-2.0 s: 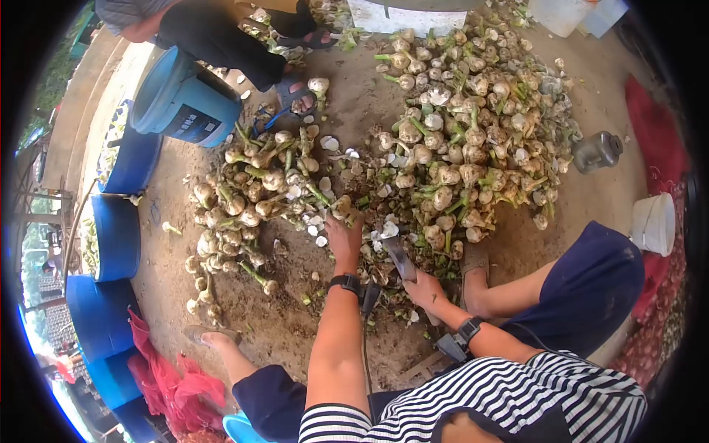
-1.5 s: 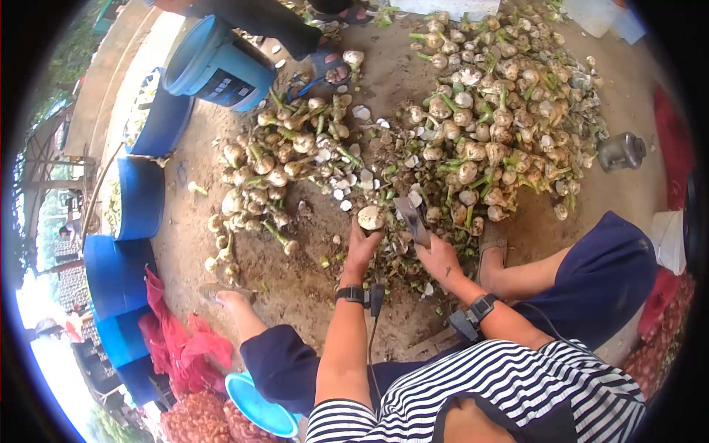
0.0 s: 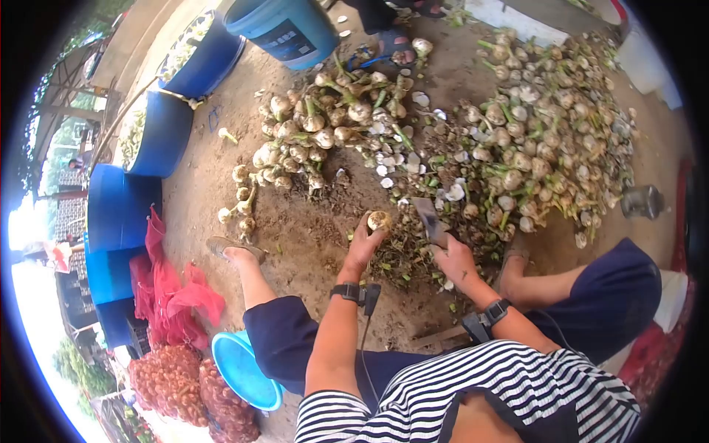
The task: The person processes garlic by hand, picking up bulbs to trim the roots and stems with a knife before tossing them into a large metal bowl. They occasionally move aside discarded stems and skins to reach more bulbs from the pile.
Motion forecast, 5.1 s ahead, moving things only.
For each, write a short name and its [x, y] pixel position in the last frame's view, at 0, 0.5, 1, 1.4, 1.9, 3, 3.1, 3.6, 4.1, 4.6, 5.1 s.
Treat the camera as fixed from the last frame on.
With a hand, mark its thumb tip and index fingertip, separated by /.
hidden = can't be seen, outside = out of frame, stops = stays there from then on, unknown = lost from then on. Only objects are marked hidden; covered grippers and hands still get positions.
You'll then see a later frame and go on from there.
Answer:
broad-bladed knife: [430, 223] [419, 268] [426, 263] [441, 248] [443, 238] [415, 273] [455, 237] [428, 249] [442, 234] [444, 230] [431, 226]
garlic bulb with green stem: [379, 221] [415, 293] [378, 291] [442, 219] hidden hidden hidden hidden hidden hidden hidden
garlic bulb with curved stem: hidden hidden hidden hidden [316, 182] [411, 273] [432, 299] [385, 271] [545, 174] hidden hidden
garlic bulb with stem: hidden hidden hidden hidden hidden hidden hidden hidden hidden [342, 160] [394, 235]
left hand: [386, 226]/[381, 215] [430, 303]/[421, 281] [380, 287]/[374, 277] [461, 245]/[427, 194] [326, 185]/[302, 181] [428, 287]/[420, 273] [447, 310]/[435, 283] [392, 273]/[381, 255] [472, 175]/[440, 133] [356, 167]/[359, 155] [400, 235]/[396, 226]
right hand: [434, 246]/[437, 237] [442, 276]/[444, 271] [440, 282]/[445, 275] [444, 263]/[449, 257] [444, 257]/[445, 256] [438, 274]/[438, 268] [459, 252]/[461, 248] [440, 269]/[444, 262] [444, 255]/[448, 254] [443, 250]/[445, 250] [438, 254]/[440, 245]

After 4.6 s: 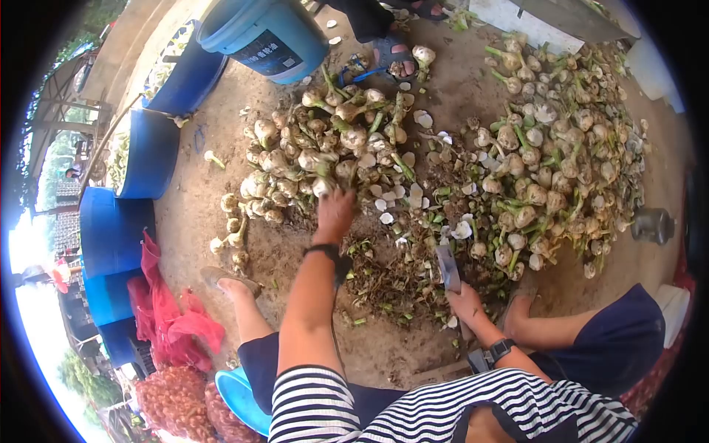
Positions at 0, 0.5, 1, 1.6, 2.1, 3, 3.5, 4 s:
broad-bladed knife: [449, 269] [435, 282] [399, 367] [433, 346] [447, 300] [431, 285] [417, 342] [433, 310]
garlic bulb with stem: [336, 197] [395, 296] [397, 359] [379, 356] [529, 269] hidden hidden hidden
garlic bulb with thick stem: hidden [347, 213] [347, 213] [347, 213] [347, 213] [396, 283] [402, 342] [381, 356]
left hand: [352, 204]/[355, 190] [402, 300]/[397, 283] [413, 366]/[406, 350] [389, 356]/[376, 336] [509, 317]/[486, 241] [406, 293]/[395, 274] [415, 357]/[411, 336] [393, 379]/[380, 345]
right hand: [447, 292]/[449, 289] [443, 311]/[445, 299] [426, 368]/[426, 363] [449, 358]/[452, 355] [449, 309]/[453, 302] [443, 305]/[447, 298] [439, 343]/[440, 339] [449, 333]/[454, 325]

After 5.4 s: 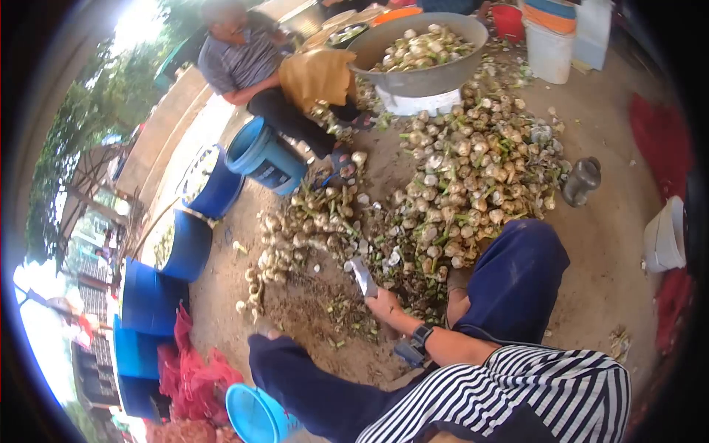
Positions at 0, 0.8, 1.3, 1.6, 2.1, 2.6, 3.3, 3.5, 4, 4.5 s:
broad-bladed knife: [363, 277] [372, 277] [366, 269] [376, 263] [368, 282] [341, 269] [257, 264] [264, 288] [300, 277] [290, 267]
large garlic bulb with stem: [256, 311] [256, 311] [256, 311] [256, 311] [264, 312] [258, 298] [244, 266] [266, 279] [273, 309] [277, 295]
left hand: [350, 442]/[337, 439] [348, 383]/[351, 384] [299, 379]/[306, 385] [262, 320]/[258, 318] [266, 322]/[258, 315] [262, 308]/[261, 300] [240, 283]/[247, 255] [273, 294]/[280, 275] [281, 320]/[285, 303] [276, 295]/[279, 286]
right hand: [367, 298]/[372, 297] [372, 292]/[376, 292] [363, 286]/[367, 287] [374, 280]/[379, 281] [362, 294]/[371, 289] [339, 285]/[347, 284] [271, 280]/[274, 275] [293, 297]/[295, 295] [326, 285]/[329, 282] [305, 284]/[307, 279]

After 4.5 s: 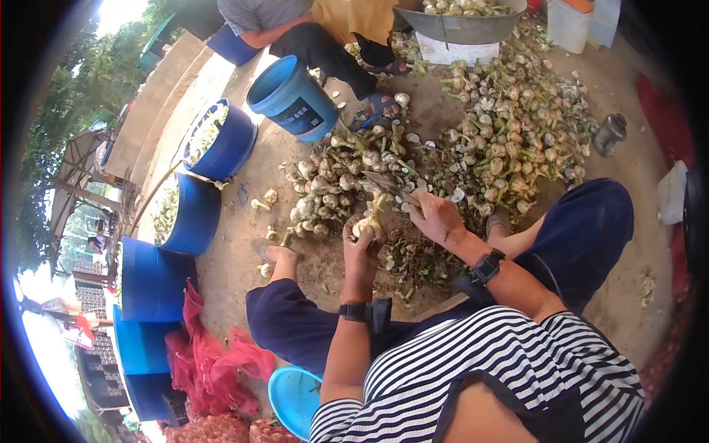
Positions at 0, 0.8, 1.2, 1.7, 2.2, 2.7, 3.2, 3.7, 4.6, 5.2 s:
broad-bladed knife: [391, 187] [430, 200] [433, 200] [393, 204] [437, 202] [394, 188] [430, 206] [432, 200] [389, 221] [397, 185]
large garlic bulb with green stem: hidden hidden [350, 186] [386, 211] [403, 217] [379, 223] outside hidden hidden hidden
garlic bulb with pale stem: hidden hidden hidden hidden hidden hidden hidden [373, 237] [388, 219] [376, 227]
left hand: [370, 227]/[365, 218] [369, 146]/[354, 158] [358, 185]/[357, 189] [392, 210]/[392, 210] [410, 225]/[404, 209] [376, 218]/[379, 213] [406, 128]/[394, 107] [382, 238]/[370, 236] [398, 221]/[397, 224] [380, 220]/[377, 215]
right hand: [413, 206]/[415, 201] [434, 217]/[437, 221] [436, 215]/[439, 217] [411, 210]/[412, 205] [439, 217]/[443, 215] [419, 205]/[421, 201] [435, 223]/[441, 227] [436, 217]/[441, 221] [411, 225]/[411, 219] [413, 203]/[417, 197]

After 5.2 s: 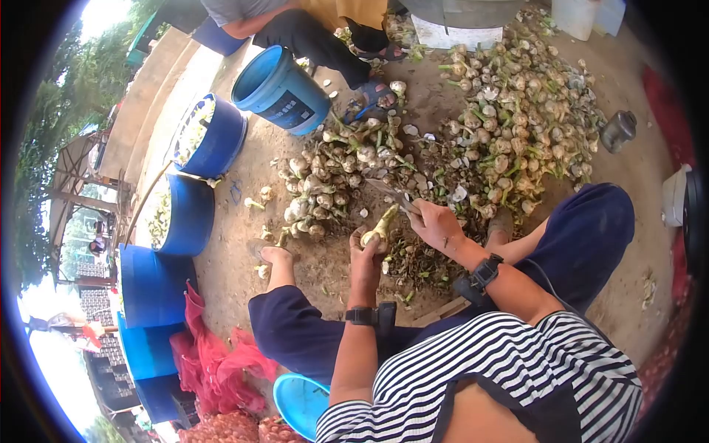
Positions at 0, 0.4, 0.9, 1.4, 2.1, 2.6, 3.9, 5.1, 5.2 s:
broad-bladed knife: [394, 196] [429, 215] [438, 200] [426, 192] [445, 206] [393, 196] [421, 206] [373, 253] [376, 253]
garlic bulb with pale stem: [372, 240] [369, 201] hidden hidden hidden hidden hidden hidden hidden
dirty garlic bulb with stem: hidden hidden [388, 181] [389, 195] [410, 237] [369, 234] hidden hidden hidden
large round garlic bulb: hidden hidden hidden hidden hidden hidden [337, 194] [375, 248] [377, 248]
left hand: [377, 234]/[373, 227] [357, 187]/[366, 182] [399, 178]/[375, 179] [398, 202]/[388, 191] [422, 256]/[406, 221] [365, 232]/[371, 224] [344, 201]/[328, 189] [391, 252]/[383, 242] [391, 252]/[383, 243]
right hand: [413, 216]/[417, 208] [442, 236]/[445, 238] [440, 217]/[444, 225] [431, 213]/[436, 212] [442, 222]/[447, 219] [405, 210]/[407, 202] [423, 221]/[428, 223] [403, 252]/[405, 249] [403, 250]/[406, 247]

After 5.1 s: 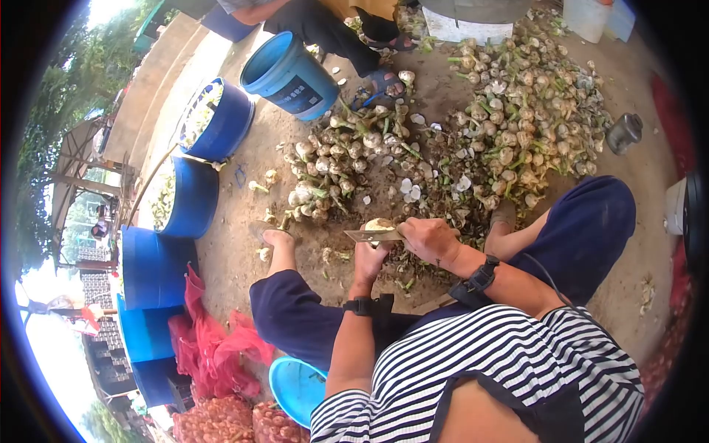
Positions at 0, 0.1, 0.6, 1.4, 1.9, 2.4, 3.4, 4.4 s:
broad-bladed knife: [376, 235] [379, 234] [415, 198] [427, 200] [428, 198] [426, 192] [392, 222] [430, 210]
large round garlic bulb: [378, 230] [380, 230] [384, 223] [380, 139] hidden hidden hidden hidden
small garlic bulb with stem: [328, 256] [328, 256] [328, 256] [328, 256] [336, 243] [342, 233] [382, 228] [382, 184]
left hand: [394, 235]/[386, 225] [394, 234]/[386, 225] [399, 242]/[371, 202] [361, 134]/[379, 125] [329, 238]/[308, 255] [350, 233]/[350, 230] [394, 231]/[391, 221] [394, 187]/[390, 176]
right hand: [405, 235]/[408, 232] [406, 233]/[408, 230] [429, 212]/[434, 209] [435, 220]/[443, 222] [433, 216]/[439, 222] [426, 210]/[432, 212] [411, 228]/[411, 221] [438, 225]/[441, 224]

